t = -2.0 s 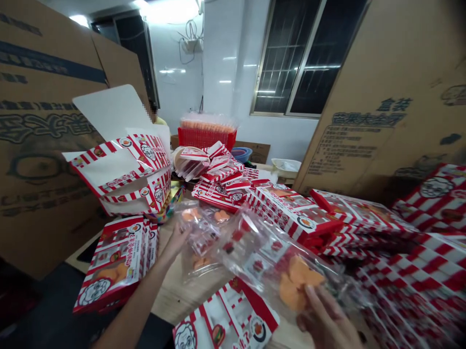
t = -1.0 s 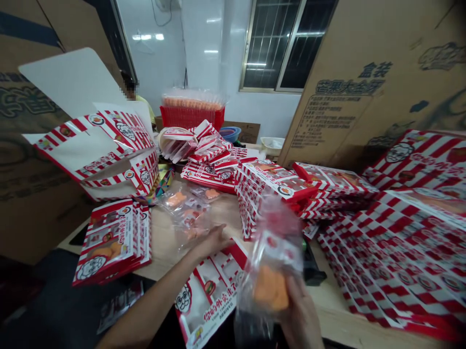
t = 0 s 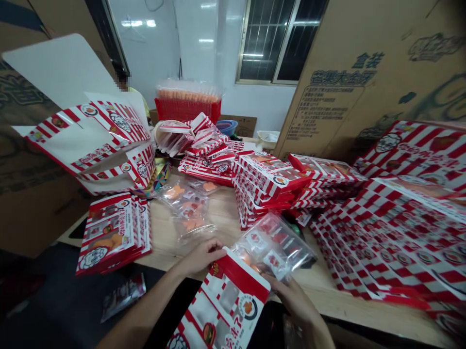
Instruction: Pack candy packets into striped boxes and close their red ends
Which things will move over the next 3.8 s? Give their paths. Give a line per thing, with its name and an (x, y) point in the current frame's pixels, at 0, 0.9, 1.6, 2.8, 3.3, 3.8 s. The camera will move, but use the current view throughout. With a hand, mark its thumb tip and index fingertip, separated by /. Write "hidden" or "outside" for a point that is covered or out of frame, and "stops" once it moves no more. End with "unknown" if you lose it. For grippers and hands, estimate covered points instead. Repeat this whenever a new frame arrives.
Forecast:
clear candy packet: (271, 250) (237, 246) hidden hidden hidden hidden
red and white striped box: (222, 310) (216, 311) (203, 306) (118, 227) stops
clear candy packet: (182, 199) (182, 199) (182, 199) (191, 210) (202, 228) (218, 254)
left hand: (227, 250)/(221, 253) (215, 258)/(213, 243) (211, 275)/(213, 258) (164, 147)/(163, 144) (168, 124)/(169, 125) unknown
right hand: (263, 273)/(257, 266) (255, 236)/(251, 221) (234, 268)/(228, 275) (205, 230)/(197, 224) unknown

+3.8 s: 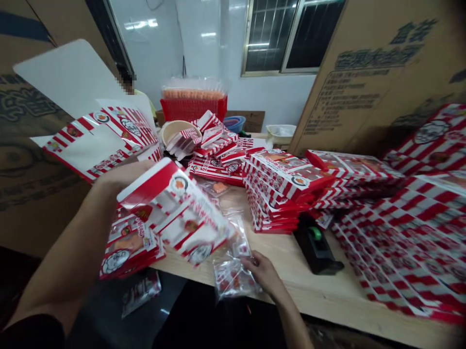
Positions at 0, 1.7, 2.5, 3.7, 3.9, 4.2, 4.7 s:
clear candy packet: (233, 260) (261, 283) (306, 239) hidden hidden hidden hidden
red and white striped box: hidden outside (245, 342) (236, 342) (235, 344) outside outside
right hand: (242, 259)/(242, 259) (282, 282)/(280, 279) (317, 250)/(318, 253) (271, 293)/(265, 293) (275, 282)/(266, 288) (280, 286)/(271, 280) (268, 313)/(267, 326)

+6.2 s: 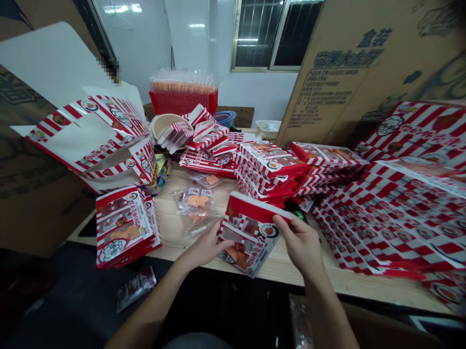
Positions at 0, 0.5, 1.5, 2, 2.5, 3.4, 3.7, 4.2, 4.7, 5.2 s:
clear candy packet: hidden hidden (291, 223) (291, 223) (296, 229) (268, 220) (264, 228) (256, 234) hidden hidden
red and white striped box: (249, 235) (245, 266) (207, 227) (212, 234) (223, 253) (229, 290) (227, 297) (234, 301) (226, 291) (226, 245)
left hand: (230, 242)/(228, 219) (209, 260)/(213, 247) (193, 229)/(192, 231) (197, 234)/(197, 234) (206, 255)/(209, 247) (217, 241)/(220, 239) (209, 243)/(203, 236) (222, 252)/(219, 264) (220, 241)/(216, 250) (199, 151)/(196, 150)
right hand: (274, 219)/(268, 216) (271, 270)/(264, 263) (302, 219)/(291, 213) (301, 217)/(293, 206) (295, 232)/(296, 226) (285, 223)/(284, 220) (284, 238)/(276, 231) (280, 212)/(288, 195) (243, 266)/(239, 272) (239, 227)/(241, 220)

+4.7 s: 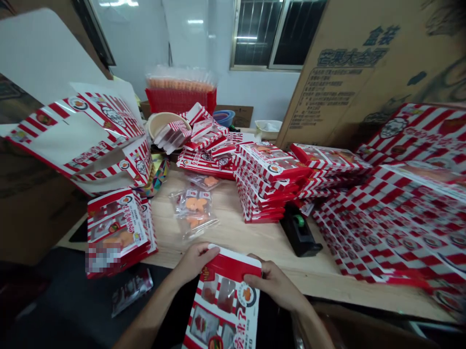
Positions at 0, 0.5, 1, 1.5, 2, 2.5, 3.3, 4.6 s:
red and white striped box: (224, 302) (224, 247) (211, 285) stops
clear candy packet: (192, 203) (192, 203) (192, 203) (192, 201) (196, 188) (233, 218) (303, 246) (287, 225)
red and white striped box: hidden (203, 143) (196, 155) (229, 255) (229, 254) (229, 254) (227, 272) (249, 309)
left hand: (218, 247)/(214, 256) (196, 150)/(193, 150) (167, 156)/(168, 159) (207, 186)/(208, 187) (190, 184)/(189, 183) (230, 215)/(242, 237) (229, 213)/(223, 208) (245, 237)/(237, 240)
right hand: (243, 275)/(238, 280) (238, 230)/(240, 222) (256, 218)/(251, 214) (240, 252)/(248, 233) (256, 236)/(252, 232) (253, 214)/(246, 213) (312, 240)/(303, 237) (297, 238)/(285, 225)

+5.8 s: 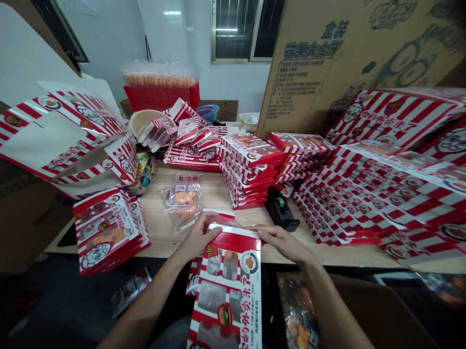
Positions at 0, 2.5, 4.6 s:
red and white striped box: (227, 289) (242, 295) (198, 258)
left hand: (222, 228)/(219, 219) (235, 233)/(231, 240) unknown

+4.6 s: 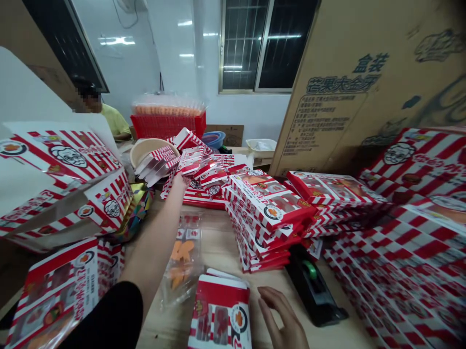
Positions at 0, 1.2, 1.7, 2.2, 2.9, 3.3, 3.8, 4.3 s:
clear candy packet: (183, 247) (183, 247) (229, 261) (282, 267) (335, 276) (298, 303) (271, 312) (269, 323)
right hand: (263, 301)/(257, 294) outside/(258, 328) outside/(243, 298) (305, 335)/(277, 305) (317, 303)/(309, 283) outside (305, 316)/(294, 284) (301, 337)/(286, 302)

